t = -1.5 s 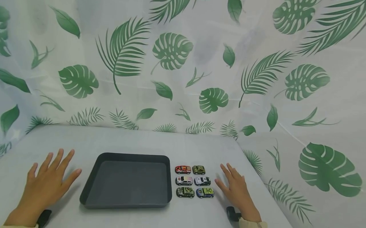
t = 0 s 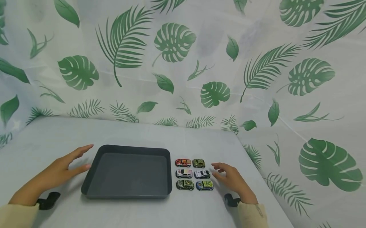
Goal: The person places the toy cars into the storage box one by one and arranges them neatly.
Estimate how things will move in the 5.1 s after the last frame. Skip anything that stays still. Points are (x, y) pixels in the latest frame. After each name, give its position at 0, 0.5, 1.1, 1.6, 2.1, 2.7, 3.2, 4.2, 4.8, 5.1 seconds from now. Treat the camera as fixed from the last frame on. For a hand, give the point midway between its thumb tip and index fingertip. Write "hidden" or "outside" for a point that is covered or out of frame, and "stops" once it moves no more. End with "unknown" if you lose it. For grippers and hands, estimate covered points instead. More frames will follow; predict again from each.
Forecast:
olive green camouflage toy car: (198, 163) (198, 163) (198, 163) (198, 163) (198, 163) (199, 163) (199, 162) (191, 157) (183, 155) (179, 155)
right hand: (218, 169) (216, 166) (212, 163) (208, 162) (205, 163) (205, 163) (205, 162) (197, 158) (190, 156) (185, 155)

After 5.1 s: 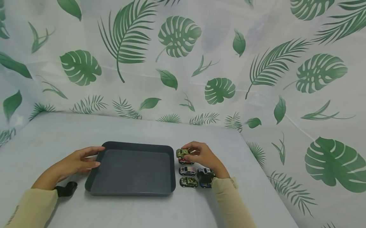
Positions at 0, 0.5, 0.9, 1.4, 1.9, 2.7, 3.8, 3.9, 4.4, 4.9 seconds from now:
olive green camouflage toy car: (182, 153) (176, 151) (169, 150) (163, 149) (156, 149) (145, 152) (134, 155) (134, 155) (128, 156) (124, 156)
right hand: (189, 153) (182, 151) (176, 150) (170, 149) (163, 150) (151, 152) (141, 155) (140, 155) (135, 156) (130, 156)

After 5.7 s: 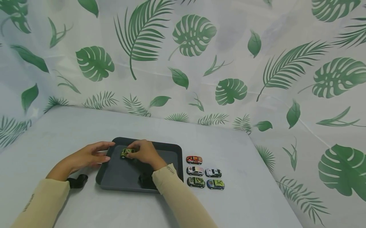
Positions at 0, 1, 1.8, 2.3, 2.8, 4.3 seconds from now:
right hand: (134, 152) (133, 151) (141, 150) (145, 151) (152, 152) (176, 154)

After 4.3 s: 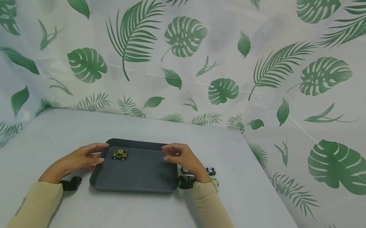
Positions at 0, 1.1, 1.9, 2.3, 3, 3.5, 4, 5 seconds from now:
right hand: (170, 153) (183, 156) (192, 161) (196, 162) (205, 163) (210, 164) (213, 167) (214, 171)

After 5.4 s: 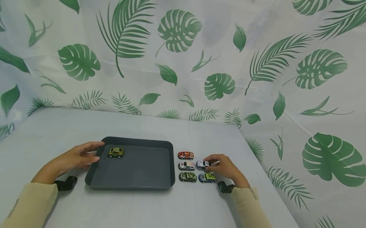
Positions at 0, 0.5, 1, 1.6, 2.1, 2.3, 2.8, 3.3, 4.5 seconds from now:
white and black toy police car: (204, 164) (203, 163) (202, 160) (197, 160) (191, 159) (189, 159) (184, 158) (176, 159) (164, 162)
right hand: (211, 165) (210, 163) (208, 161) (203, 161) (198, 160) (196, 160) (190, 158) (184, 159) (171, 163)

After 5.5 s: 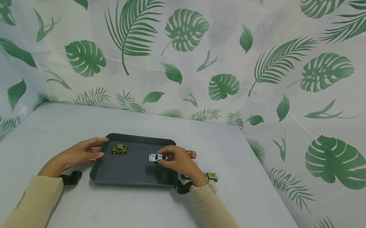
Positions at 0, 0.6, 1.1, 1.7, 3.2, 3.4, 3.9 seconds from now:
white and black toy police car: (157, 158) (152, 158) (145, 157) (138, 156) (124, 157) (123, 157) (119, 157)
right hand: (165, 159) (159, 159) (153, 158) (145, 156) (132, 157) (130, 157) (127, 157)

